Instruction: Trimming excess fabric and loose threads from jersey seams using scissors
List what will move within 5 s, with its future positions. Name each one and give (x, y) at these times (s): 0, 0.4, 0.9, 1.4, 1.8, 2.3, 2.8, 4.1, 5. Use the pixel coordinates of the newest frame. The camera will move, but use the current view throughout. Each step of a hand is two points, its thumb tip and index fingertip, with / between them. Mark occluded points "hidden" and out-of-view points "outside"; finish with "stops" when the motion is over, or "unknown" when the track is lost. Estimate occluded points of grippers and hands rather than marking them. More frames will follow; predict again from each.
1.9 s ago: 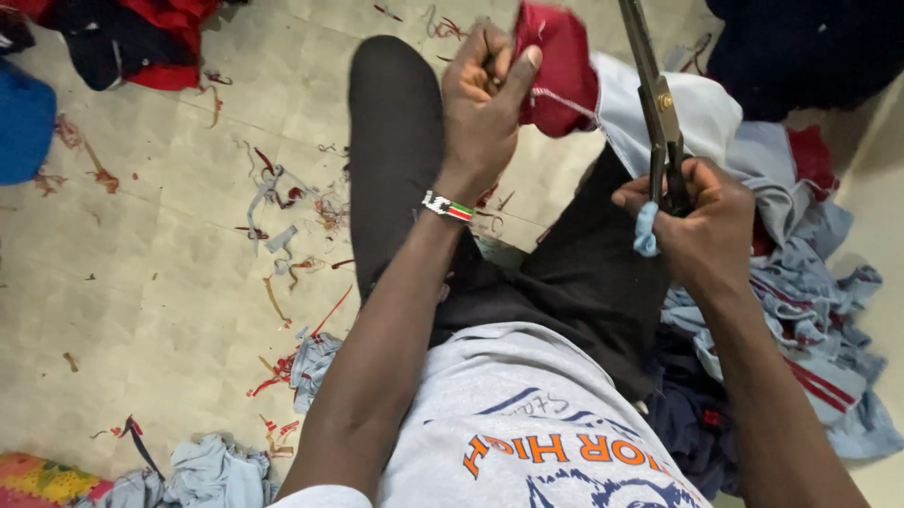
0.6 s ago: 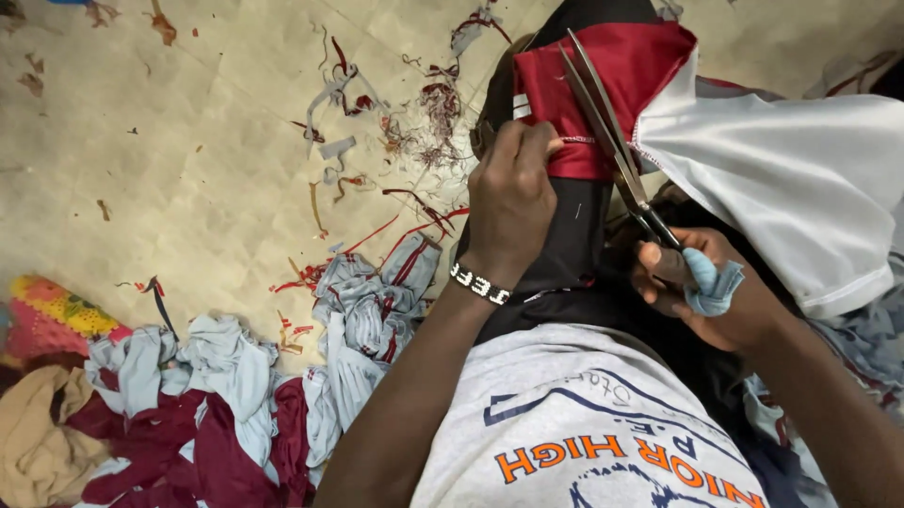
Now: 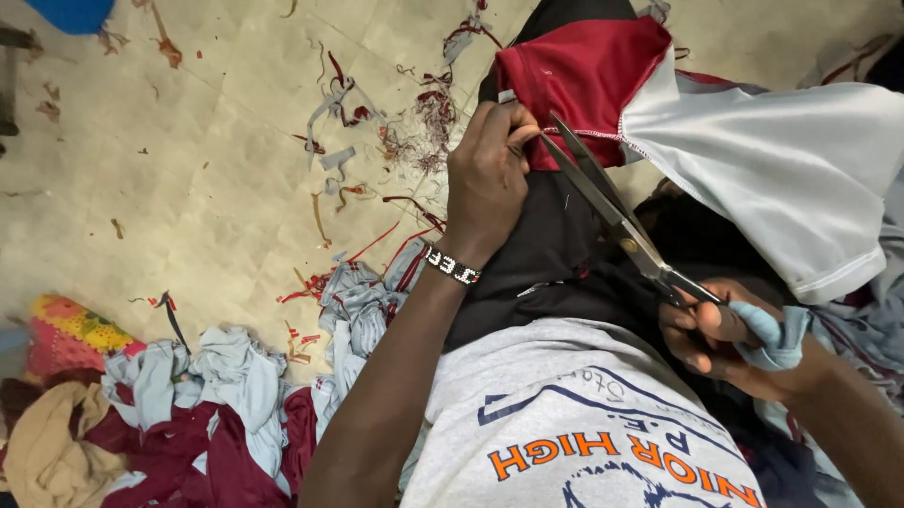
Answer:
large tailor scissors with blue cloth on handle: (634, 247) (617, 233) (635, 223) (634, 239) (634, 248) (630, 232) (633, 231) (639, 233) (660, 210)
white and maroon jersey: (706, 141) (717, 140) (716, 138) (728, 138) (728, 138) (735, 136) (731, 138) (740, 136) (751, 149)
left hand: (514, 142)/(531, 126) (531, 127)/(534, 125) (525, 149)/(537, 121) (520, 142)/(529, 139) (523, 156)/(550, 103) (531, 122)/(558, 110) (527, 119)/(552, 112) (520, 114)/(534, 104) (590, 121)/(569, 13)
right hand: (708, 315)/(692, 332) (684, 287)/(673, 306) (685, 312)/(676, 310) (688, 316)/(683, 327) (676, 368)/(683, 337) (697, 277)/(689, 311) (705, 274)/(695, 314) (693, 316)/(685, 330) (715, 300)/(714, 314)

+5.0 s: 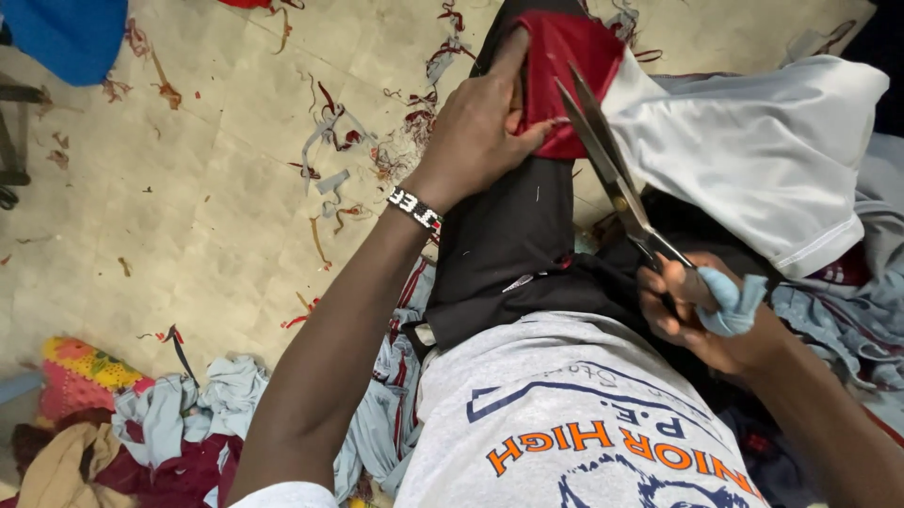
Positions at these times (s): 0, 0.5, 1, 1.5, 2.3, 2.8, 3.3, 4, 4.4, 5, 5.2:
large tailor scissors with blue cloth on handle: (627, 206) (610, 214) (591, 217) (612, 239) (615, 260) (602, 231) (590, 156) outside outside outside outside
white and maroon jersey: (706, 141) (700, 129) (673, 137) (666, 150) (682, 150) (686, 145) (666, 107) (684, 98) (716, 113) (721, 107) (722, 109)
left hand: (553, 127)/(522, 28) (543, 129)/(492, 22) (500, 148)/(500, 122) (493, 154)/(502, 146) (509, 142)/(515, 142) (507, 142)/(515, 139) (336, 139)/(344, 159) (528, 120)/(533, 86) (508, 86)/outside (547, 106)/(558, 80) (555, 93)/(556, 84)
right hand: (687, 289)/(688, 302) (661, 342)/(674, 314) (644, 287)/(634, 307) (678, 303)/(664, 325) (686, 329)/(677, 347) (636, 313)/(653, 331) (582, 252)/(624, 256) (549, 118)/(565, 88) (579, 87)/(598, 82) (564, 85)/(585, 87) (566, 83)/(578, 87)

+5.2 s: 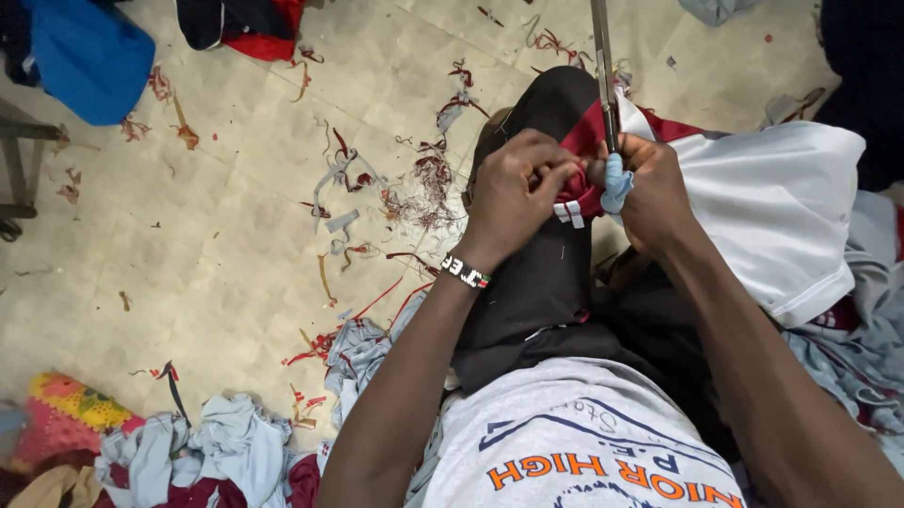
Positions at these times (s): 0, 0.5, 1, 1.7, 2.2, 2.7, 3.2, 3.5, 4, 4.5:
large tailor scissors with blue cloth on handle: (606, 82) (594, 95) (639, 152) (665, 184) (690, 170) (567, 78) (698, 81) (742, 88) (766, 99) (737, 138)
white and maroon jersey: (727, 195) (734, 200) (649, 197) (654, 218) (638, 197) (705, 205) (762, 185) (791, 182) (797, 184) (777, 201)
left hand: (576, 171)/(577, 164) (561, 169)/(557, 173) (512, 159)/(520, 160) (517, 168)/(524, 170) (504, 163)/(509, 160) (423, 145)/(408, 167) (570, 185)/(589, 150) (575, 195)/(610, 155) (529, 152)/(532, 155) (611, 200)/(625, 230)
right hand: (582, 160)/(594, 164) (575, 168)/(585, 169) (683, 239)/(722, 205) (762, 232)/(771, 194) (706, 264)/(757, 254) (564, 171)/(588, 168) (641, 181)/(666, 177) (681, 179)/(708, 183) (704, 175)/(727, 180) (655, 245)/(690, 233)

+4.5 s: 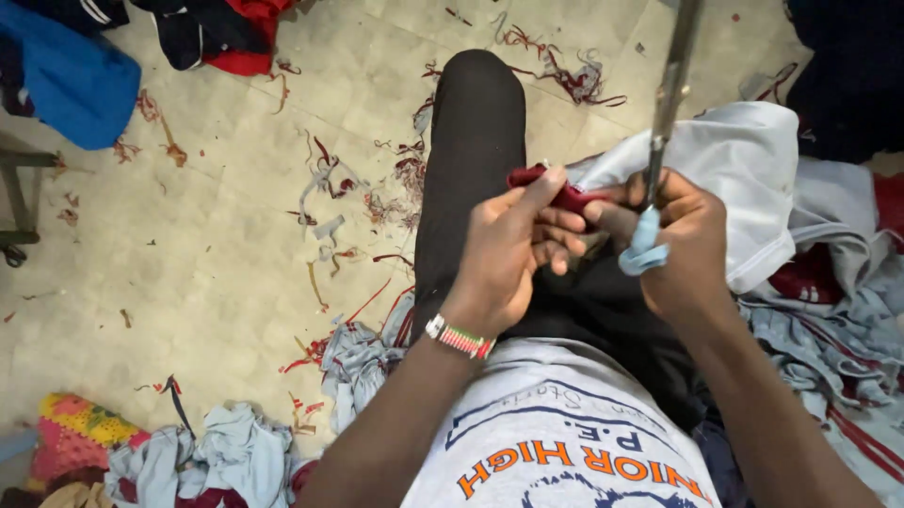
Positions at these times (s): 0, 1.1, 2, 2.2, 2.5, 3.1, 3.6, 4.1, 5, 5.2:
large tailor scissors with blue cloth on handle: (664, 110) (626, 128) (626, 124) (666, 130) (671, 173) (661, 220) (650, 217) (641, 215) (663, 234) (677, 240)
left hand: (549, 177)/(569, 206) (567, 157)/(503, 94) (598, 144)/(600, 163) (594, 143)/(588, 103) (618, 157)/(595, 85) (604, 168)/(586, 44) (604, 187)/(592, 53) (621, 196)/(600, 52) (620, 152)/(627, 129) (638, 192)/(641, 129)
right hand: (601, 219)/(632, 205) (582, 216)/(614, 202) (595, 206)/(626, 204) (624, 209)/(658, 213) (652, 265)/(660, 245) (639, 314)/(689, 302) (620, 309)/(665, 290) (610, 313)/(658, 304) (637, 326)/(679, 326) (646, 331)/(700, 327)

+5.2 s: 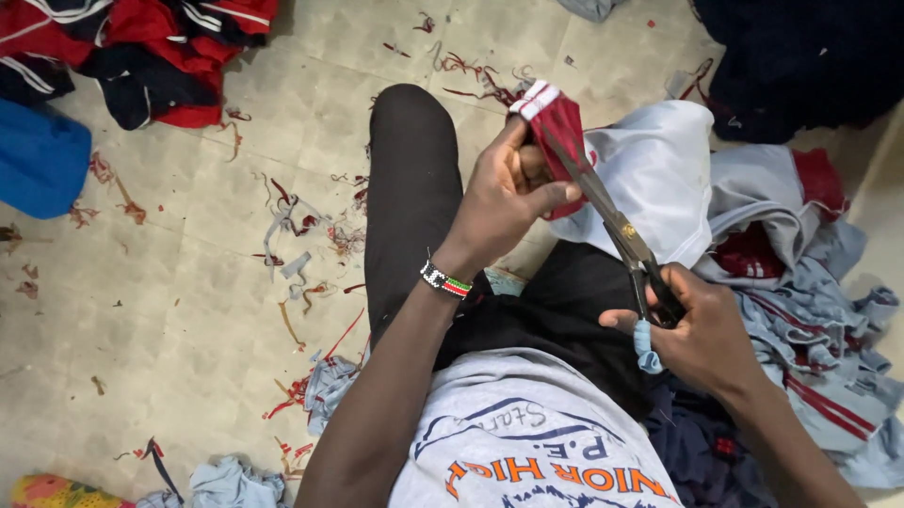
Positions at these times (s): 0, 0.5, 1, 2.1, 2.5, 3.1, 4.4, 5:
large tailor scissors with blue cloth on handle: (626, 234) (625, 251) (619, 257) (636, 245) (630, 248) (628, 244) (628, 248) (629, 257)
left hand: (574, 196)/(568, 136) (571, 216)/(556, 131) (554, 214)/(545, 130) (573, 182)/(574, 137) (592, 224)/(589, 159) (580, 217)/(579, 165) (578, 233)/(579, 181) (575, 225)/(568, 176)
right hand: (609, 326)/(659, 317) (613, 350)/(658, 328) (608, 356)/(655, 338) (615, 335)/(658, 336) (606, 344)/(656, 325) (606, 341)/(659, 332) (612, 342)/(657, 335) (609, 353)/(656, 336)

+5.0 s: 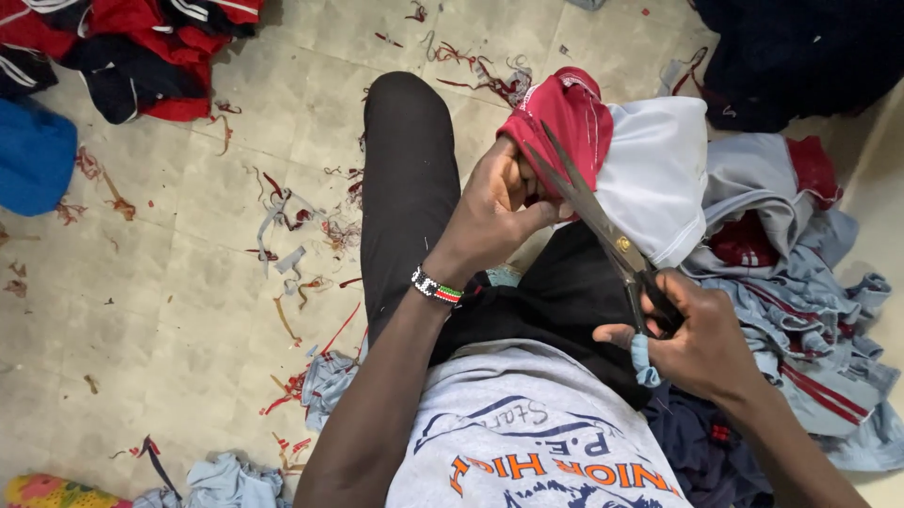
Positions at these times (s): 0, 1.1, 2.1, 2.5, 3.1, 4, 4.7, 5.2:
large tailor scissors with blue cloth on handle: (620, 246) (611, 240) (674, 127) (564, 169) (517, 32) (462, 36) (471, 46) (458, 41)
white and maroon jersey: (633, 167) (633, 166) (523, 82) (396, 141) (409, 88) (411, 152) (399, 131) (392, 117)
left hand: (566, 214)/(557, 164) (561, 228)/(557, 174) (344, 73)/(315, 58) (264, 261)/(253, 256) (413, 137)/(408, 135) (366, 30)/(370, 38) outside/(352, 8) outside
right hand: (602, 342)/(649, 324) (589, 340)/(643, 319) (636, 207)/(649, 196) (591, 247)/(573, 233) (516, 117)/(539, 108) (485, 111)/(503, 102) (515, 115)/(521, 102) (527, 102)/(522, 75)

